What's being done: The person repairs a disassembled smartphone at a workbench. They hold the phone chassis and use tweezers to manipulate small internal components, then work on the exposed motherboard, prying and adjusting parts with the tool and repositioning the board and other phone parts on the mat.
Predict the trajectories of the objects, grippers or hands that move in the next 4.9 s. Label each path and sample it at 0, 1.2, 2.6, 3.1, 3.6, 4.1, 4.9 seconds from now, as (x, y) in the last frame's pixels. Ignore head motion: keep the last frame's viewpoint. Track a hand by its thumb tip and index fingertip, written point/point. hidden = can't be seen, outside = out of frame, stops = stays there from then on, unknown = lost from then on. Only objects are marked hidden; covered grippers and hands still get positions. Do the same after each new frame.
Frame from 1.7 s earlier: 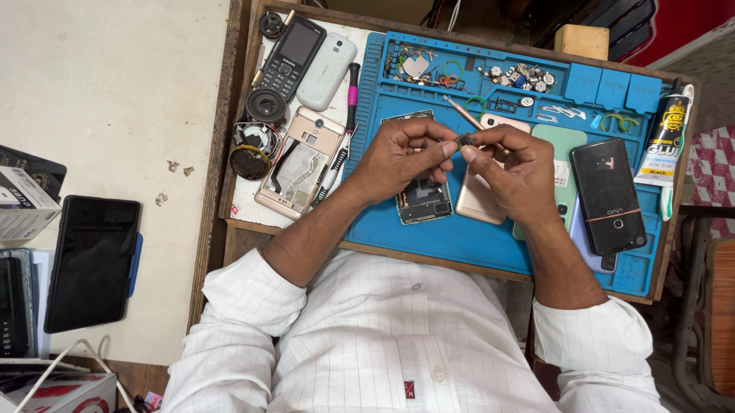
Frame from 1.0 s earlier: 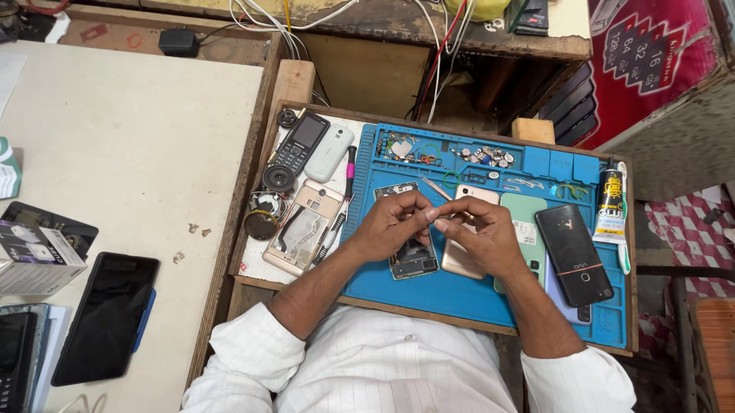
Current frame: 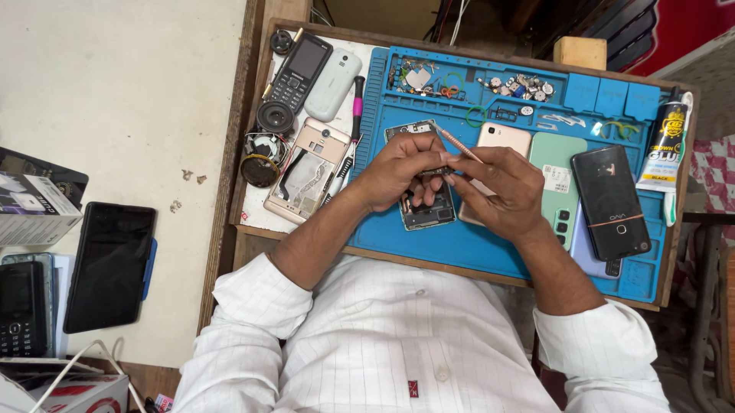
small circuit board: (438, 171) (450, 157) (461, 156) (452, 157) (452, 158) (455, 160) (445, 150)
rose-gold precision screwdriver: (459, 146) (475, 131) (473, 130) (476, 129) (475, 131) (481, 127) (483, 120)
left hand: (444, 154)/(444, 167) (448, 164)/(458, 155) (451, 166)/(458, 153) (448, 163)/(457, 151) (449, 165)/(459, 153) (452, 168)/(458, 156) (442, 155)/(447, 143)
right hand: (449, 178)/(454, 160) (462, 172)/(470, 158) (473, 165)/(474, 150) (465, 172)/(472, 154) (468, 171)/(474, 157) (468, 170)/(476, 154) (463, 171)/(474, 147)

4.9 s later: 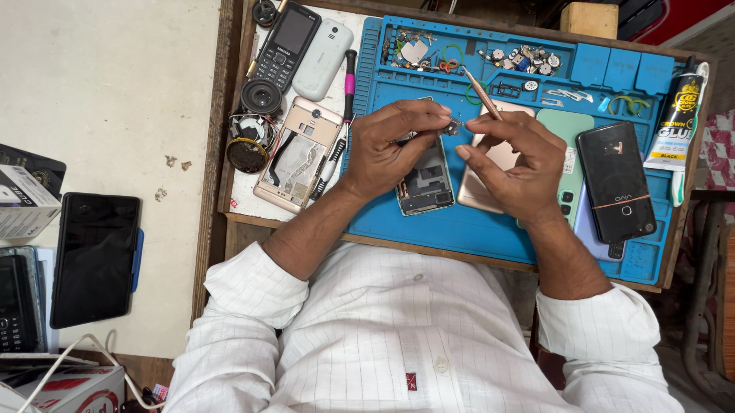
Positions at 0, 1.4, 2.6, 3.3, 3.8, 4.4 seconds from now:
small circuit board: (443, 130) (451, 141) (433, 119) (440, 119) (460, 140) (459, 129)
rose-gold precision screwdriver: (483, 96) (464, 113) (500, 114) (503, 124) (483, 115) (501, 102)
left hand: (440, 134)/(445, 122) (446, 139)/(439, 138) (446, 136)/(450, 92) (437, 124)/(442, 63) (447, 139)/(442, 63) (434, 116)/(446, 82)
right hand: (462, 151)/(474, 125) (464, 147)/(463, 138) (505, 123)/(490, 110) (512, 134)/(497, 113) (470, 142)/(475, 111) (474, 143)/(494, 110)

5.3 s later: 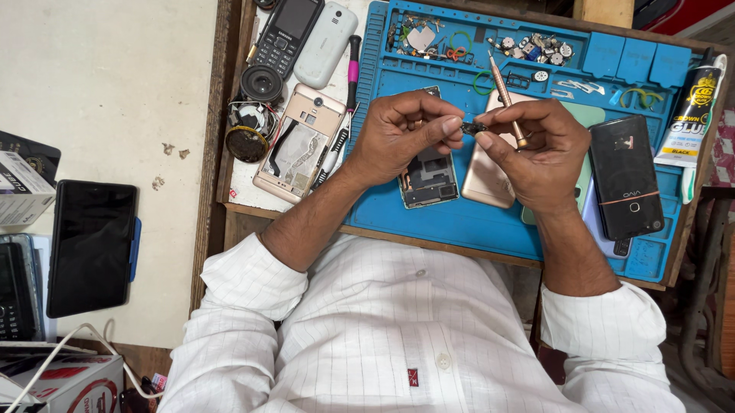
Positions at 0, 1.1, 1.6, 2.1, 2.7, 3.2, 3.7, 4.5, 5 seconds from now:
rose-gold precision screwdriver: (505, 99) (485, 108) (485, 109) (492, 95) (490, 100) (491, 100) (499, 96) stops
left hand: (448, 124)/(456, 120) (451, 133)/(461, 122) (452, 134)/(461, 126) (450, 134)/(460, 120) (448, 131)/(456, 121) (440, 112)/(449, 108) (439, 110)/(456, 104) (442, 112)/(461, 102) (443, 123)/(457, 106)
right hand: (484, 135)/(502, 116) (471, 146)/(484, 134) (471, 145)/(488, 133) (475, 139)/(491, 120) (477, 140)/(491, 119) (470, 143)/(484, 115) (477, 136)/(492, 111) (482, 134)/(496, 111) (474, 138)/(489, 116)

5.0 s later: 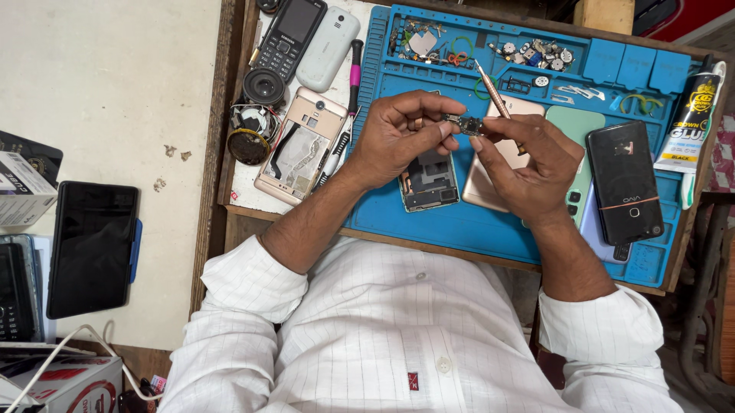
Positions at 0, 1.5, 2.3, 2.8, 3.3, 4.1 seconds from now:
rose-gold precision screwdriver: (498, 102) (498, 101) (479, 114) (493, 105) (492, 102) (517, 90)
left hand: (444, 127)/(457, 110) (456, 142)/(455, 130) (455, 143)/(455, 136) (457, 141)/(461, 126) (459, 143)/(466, 124) (455, 138)/(454, 130)
right hand: (475, 142)/(489, 120) (483, 141)/(494, 130) (462, 146)/(471, 138) (465, 140)/(477, 133) (474, 138)/(480, 130) (491, 132)/(498, 116)

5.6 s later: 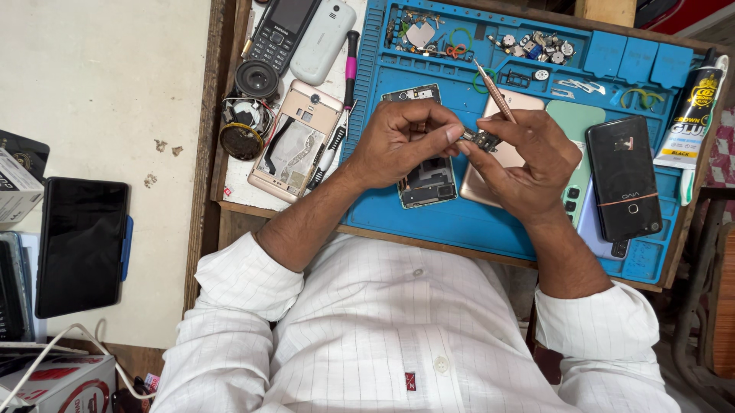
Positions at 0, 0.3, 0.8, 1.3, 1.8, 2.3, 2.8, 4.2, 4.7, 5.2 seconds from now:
small circuit board: (480, 139) (471, 133) (474, 127) (469, 131) (471, 128) (460, 124) (463, 121) (466, 117) (471, 116) (462, 124)
rose-gold precision screwdriver: (497, 98) (493, 97) (498, 97) (491, 107) (492, 100) (491, 91) (472, 104) (476, 104) (472, 106) (470, 114)
left hand: (453, 132)/(459, 135) (446, 121)/(446, 129) (445, 117)/(459, 115) (443, 121)/(451, 122) (454, 132)/(455, 129) (451, 131)/(450, 133) (452, 131)/(453, 131) (453, 128)/(459, 126) (447, 115)/(461, 110) (447, 128)/(458, 96)
right hand: (461, 146)/(485, 122) (459, 149)/(482, 118) (466, 141)/(488, 117) (462, 147)/(482, 124) (461, 145)/(487, 118) (455, 149)/(479, 116) (474, 135)/(474, 130) (479, 127)/(475, 129) (485, 127)/(476, 131) (480, 135)/(473, 137)

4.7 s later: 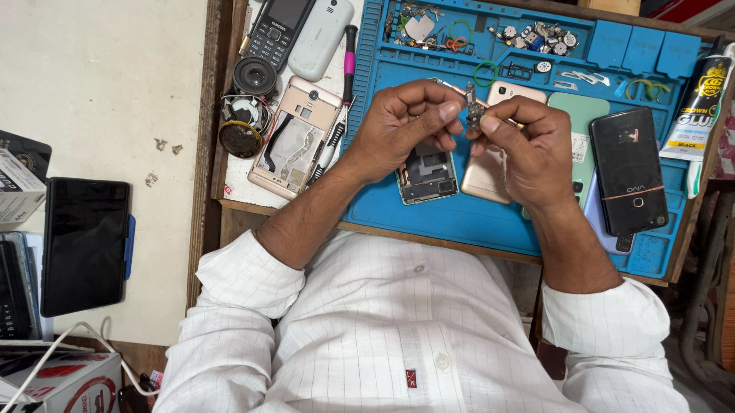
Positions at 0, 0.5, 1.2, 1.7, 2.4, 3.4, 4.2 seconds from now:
small circuit board: (473, 110) (464, 118) (461, 111) (464, 114) (466, 110) (463, 113) (461, 121)
rose-gold precision screwdriver: (473, 100) (472, 108) (487, 94) (484, 96) (498, 79) (490, 84) (478, 93)
left hand: (448, 109)/(462, 104) (448, 123)/(459, 90) (451, 128)/(446, 111) (451, 125)/(457, 104) (449, 119)/(461, 98) (452, 123)/(464, 101) (447, 114)/(451, 114)
right hand: (487, 121)/(478, 125) (482, 129)/(475, 131) (482, 124)/(481, 116) (479, 126)/(480, 120) (477, 127)/(485, 100) (479, 128)/(484, 108) (469, 132)/(474, 116)

